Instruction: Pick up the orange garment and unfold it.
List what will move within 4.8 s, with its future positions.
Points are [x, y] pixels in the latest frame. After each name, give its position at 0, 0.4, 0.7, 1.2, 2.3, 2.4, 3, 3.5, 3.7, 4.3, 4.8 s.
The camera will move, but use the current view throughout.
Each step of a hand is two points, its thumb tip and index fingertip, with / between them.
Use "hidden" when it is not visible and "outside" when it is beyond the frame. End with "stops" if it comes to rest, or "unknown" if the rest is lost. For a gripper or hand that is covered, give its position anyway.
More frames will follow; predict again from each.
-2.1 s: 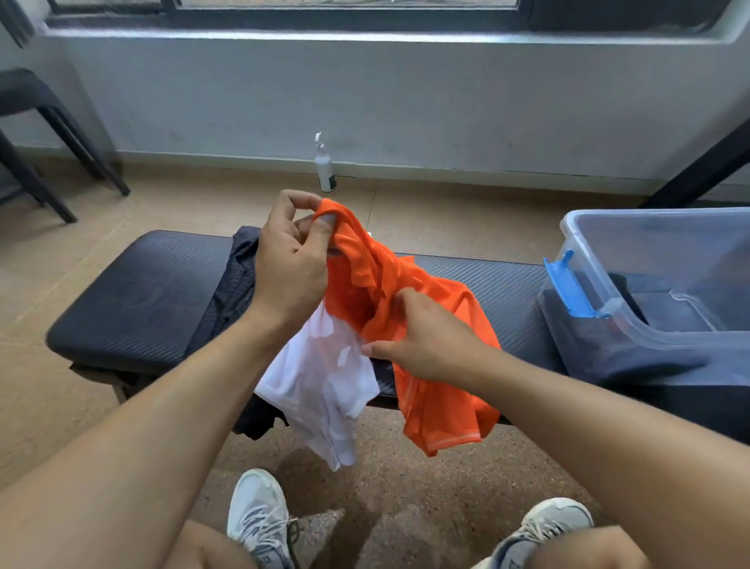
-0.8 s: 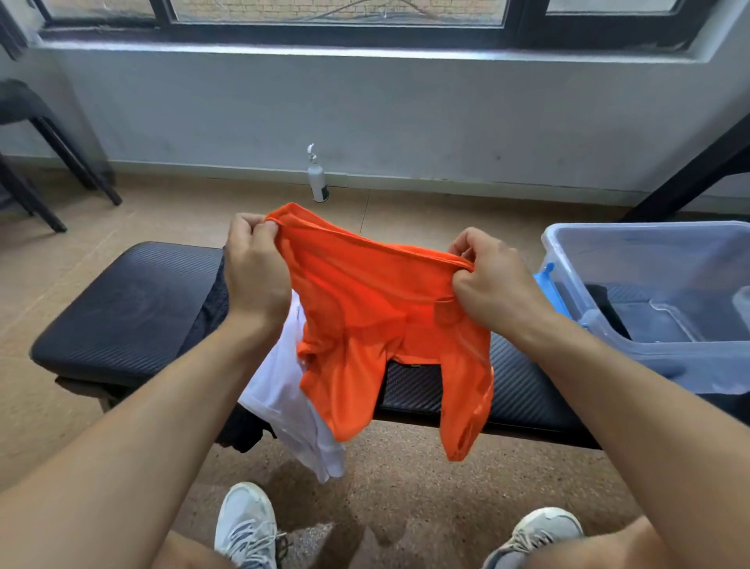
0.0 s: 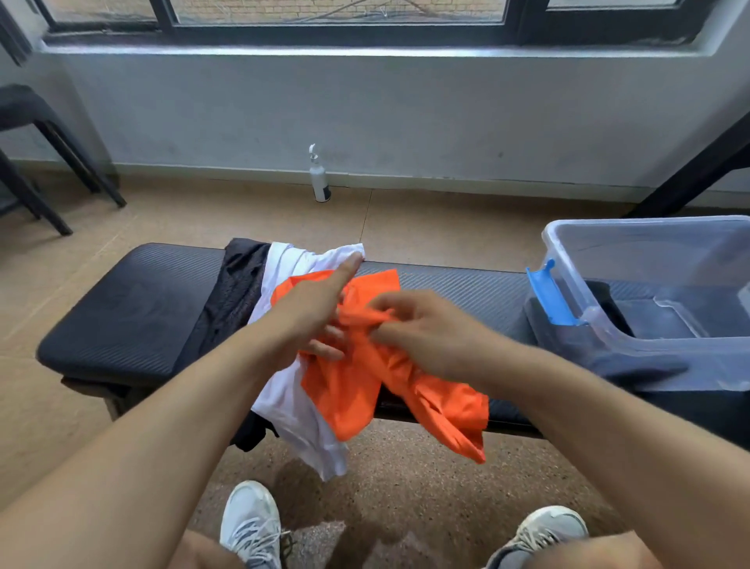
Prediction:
orange garment: [369, 358] [365, 391] [360, 367] [340, 369] [346, 351] [353, 361] [395, 344] [391, 309] [378, 307] [369, 318] [375, 359]
left hand: [365, 255]/[363, 303] [321, 264]/[341, 274] [342, 265]/[322, 287] [275, 248]/[269, 257] [273, 210]/[282, 212] [308, 222]/[316, 220] [350, 307]/[353, 292] [313, 247]/[325, 266] [272, 244]/[282, 246] [257, 225]/[235, 222] [357, 289]/[360, 274]
right hand: [374, 336]/[360, 338] [339, 344]/[343, 357] [397, 296]/[396, 271] [372, 307]/[380, 295] [468, 303]/[437, 293] [429, 331]/[410, 312] [427, 211]/[439, 224] [481, 179]/[491, 200] [493, 181]/[502, 196] [450, 198]/[462, 210] [370, 287]/[371, 278]

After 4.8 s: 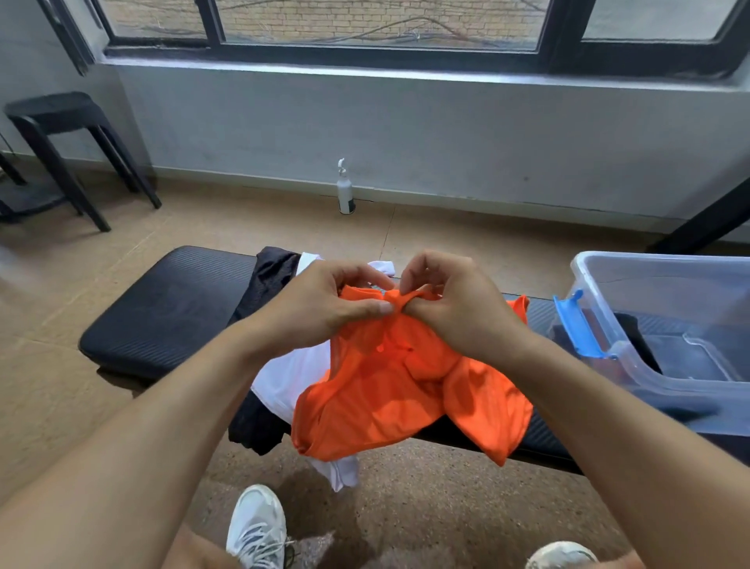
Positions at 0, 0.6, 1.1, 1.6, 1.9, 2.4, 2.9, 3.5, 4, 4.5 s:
orange garment: [404, 375] [396, 363] [411, 348] [406, 376] [395, 377] [391, 376] [364, 365] [358, 371] [391, 381] [414, 375]
left hand: [391, 307]/[395, 292] [314, 263]/[316, 260] [326, 259]/[308, 242] [396, 285]/[383, 260] [386, 283]/[392, 266] [380, 271]/[388, 256] [293, 219]/[306, 204] [262, 239]/[270, 229] [313, 279]/[314, 265] [280, 235]/[287, 216]
right hand: [403, 305]/[406, 297] [413, 353]/[434, 342] [465, 241]/[489, 245] [414, 285]/[424, 274] [411, 297]/[408, 277] [402, 330]/[395, 298] [390, 389]/[427, 360] [428, 409]/[404, 358] [500, 339]/[521, 339] [516, 293]/[476, 254]

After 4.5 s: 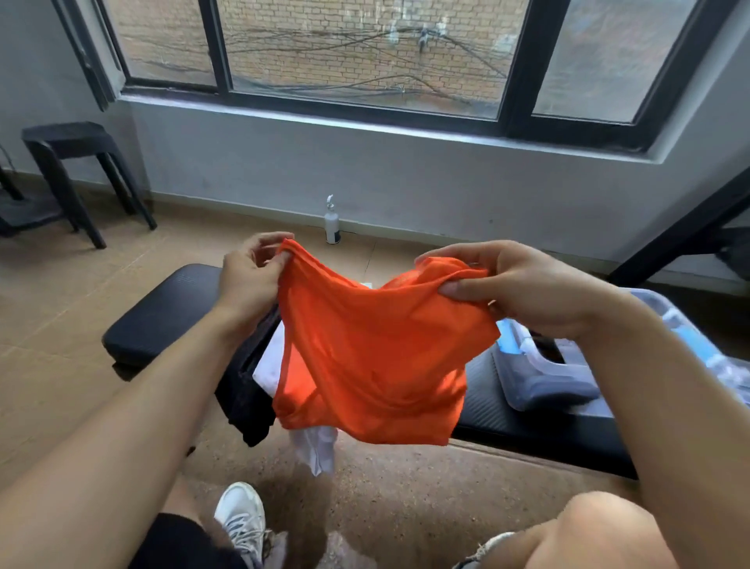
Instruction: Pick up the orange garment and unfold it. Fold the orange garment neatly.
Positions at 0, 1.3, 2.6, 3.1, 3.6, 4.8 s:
orange garment: [381, 352] [387, 329] [385, 343] [386, 344] [387, 348] [403, 360]
left hand: [289, 253]/[295, 239] [307, 203]/[308, 207] [310, 365]/[309, 360] [338, 383]/[356, 360] [341, 342]/[344, 342] [396, 358]/[397, 328]
right hand: [442, 291]/[421, 268] [472, 209]/[470, 214] [475, 379]/[468, 374] [449, 347]/[477, 326] [450, 338]/[473, 328] [430, 300]/[419, 304]

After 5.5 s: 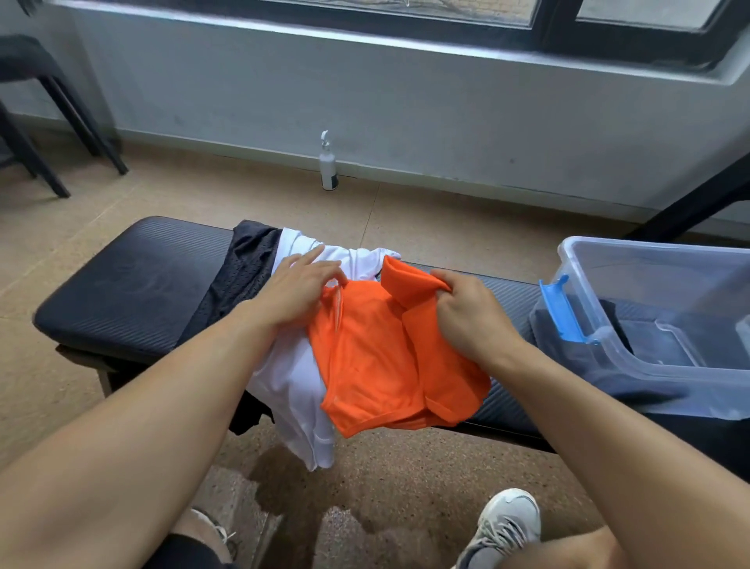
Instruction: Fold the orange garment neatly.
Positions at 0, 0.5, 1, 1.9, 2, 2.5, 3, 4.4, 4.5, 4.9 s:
orange garment: [393, 350] [397, 348] [392, 347] [363, 316] [359, 326] [358, 349] [365, 355] [396, 323] [394, 328] [399, 359]
left hand: [321, 288]/[345, 281] [330, 270]/[343, 263] [309, 271]/[291, 272] [319, 263]/[323, 269] [313, 269]/[311, 275] [297, 279]/[304, 264] [322, 305]/[313, 292] [352, 362]/[344, 348] [352, 382]/[337, 362] [356, 340]/[341, 343]
right hand: [443, 292]/[425, 273] [457, 292]/[444, 270] [453, 286]/[437, 279] [337, 388]/[315, 328] [318, 400]/[310, 348] [389, 361]/[398, 344] [381, 317]/[397, 306] [440, 378]/[451, 366] [438, 386]/[452, 374] [441, 359]/[446, 355]

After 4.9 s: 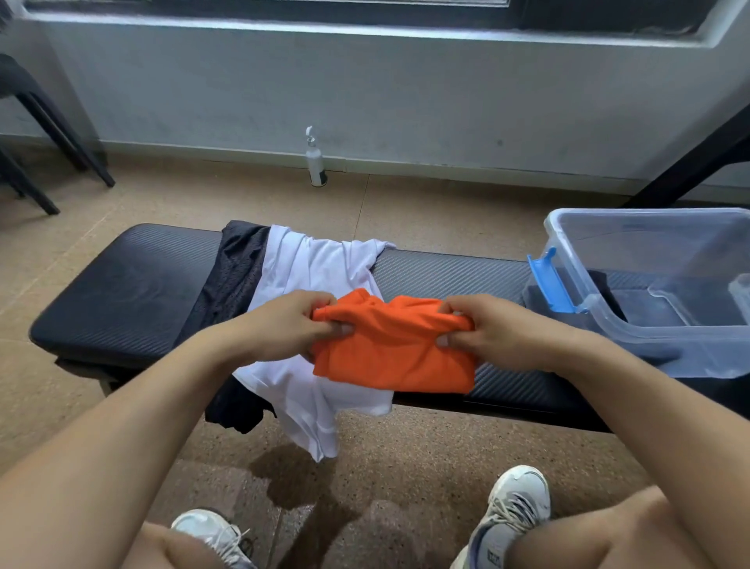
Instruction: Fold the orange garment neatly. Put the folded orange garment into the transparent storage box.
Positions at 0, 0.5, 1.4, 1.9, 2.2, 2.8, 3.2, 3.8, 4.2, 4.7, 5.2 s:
orange garment: [394, 344] [390, 331] [403, 357] [413, 345] [423, 303] [430, 313] [436, 334] [496, 284] [637, 246] [622, 278] [612, 303]
left hand: [350, 329]/[335, 333] [356, 302]/[344, 291] [373, 336]/[365, 325] [386, 288]/[369, 261] [442, 331]/[429, 264] [433, 297]/[430, 268] [435, 278]/[420, 284] [473, 203]/[476, 213] [577, 167]/[574, 178] [590, 251]/[574, 215] [577, 259]/[571, 229]
right hand: [435, 341]/[440, 337] [415, 303]/[425, 289] [420, 354]/[416, 315] [409, 338]/[418, 337] [423, 325]/[413, 296] [427, 261]/[420, 260] [421, 299]/[429, 246] [479, 263]/[481, 228] [639, 228]/[641, 200] [640, 259]/[638, 274] [589, 263]/[602, 275]

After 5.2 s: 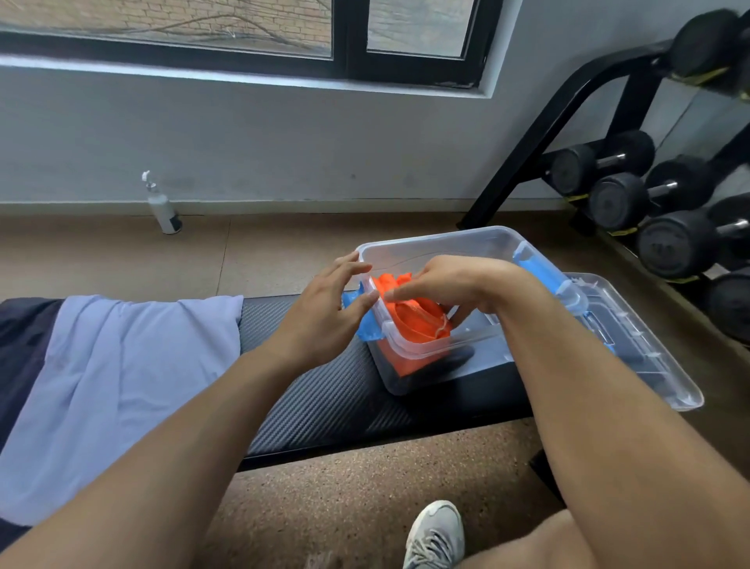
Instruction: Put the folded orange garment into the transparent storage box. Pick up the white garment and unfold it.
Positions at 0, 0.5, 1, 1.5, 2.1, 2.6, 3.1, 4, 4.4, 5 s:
orange garment: [414, 323] [419, 309] [414, 329] [409, 305] [410, 343] [414, 329] stops
white garment: [117, 387] [117, 387] [117, 387] [117, 387] [117, 387] [117, 387] [117, 387] [170, 414] [180, 415] [217, 395]
left hand: [375, 291]/[371, 263] [378, 292]/[373, 263] [376, 294]/[373, 264] [376, 293]/[372, 265] [376, 294]/[373, 265] [361, 297]/[357, 268] [176, 363]/[163, 323] [39, 343]/[32, 361] [117, 324]/[129, 334] outside
right hand: [387, 292]/[408, 297] [433, 299]/[420, 293] [385, 317]/[401, 306] [428, 309]/[419, 319] [399, 333]/[370, 294] [417, 248]/[414, 210] [201, 320]/[188, 295] [284, 360]/[284, 365] [73, 474]/[128, 403] [263, 351]/[256, 356]

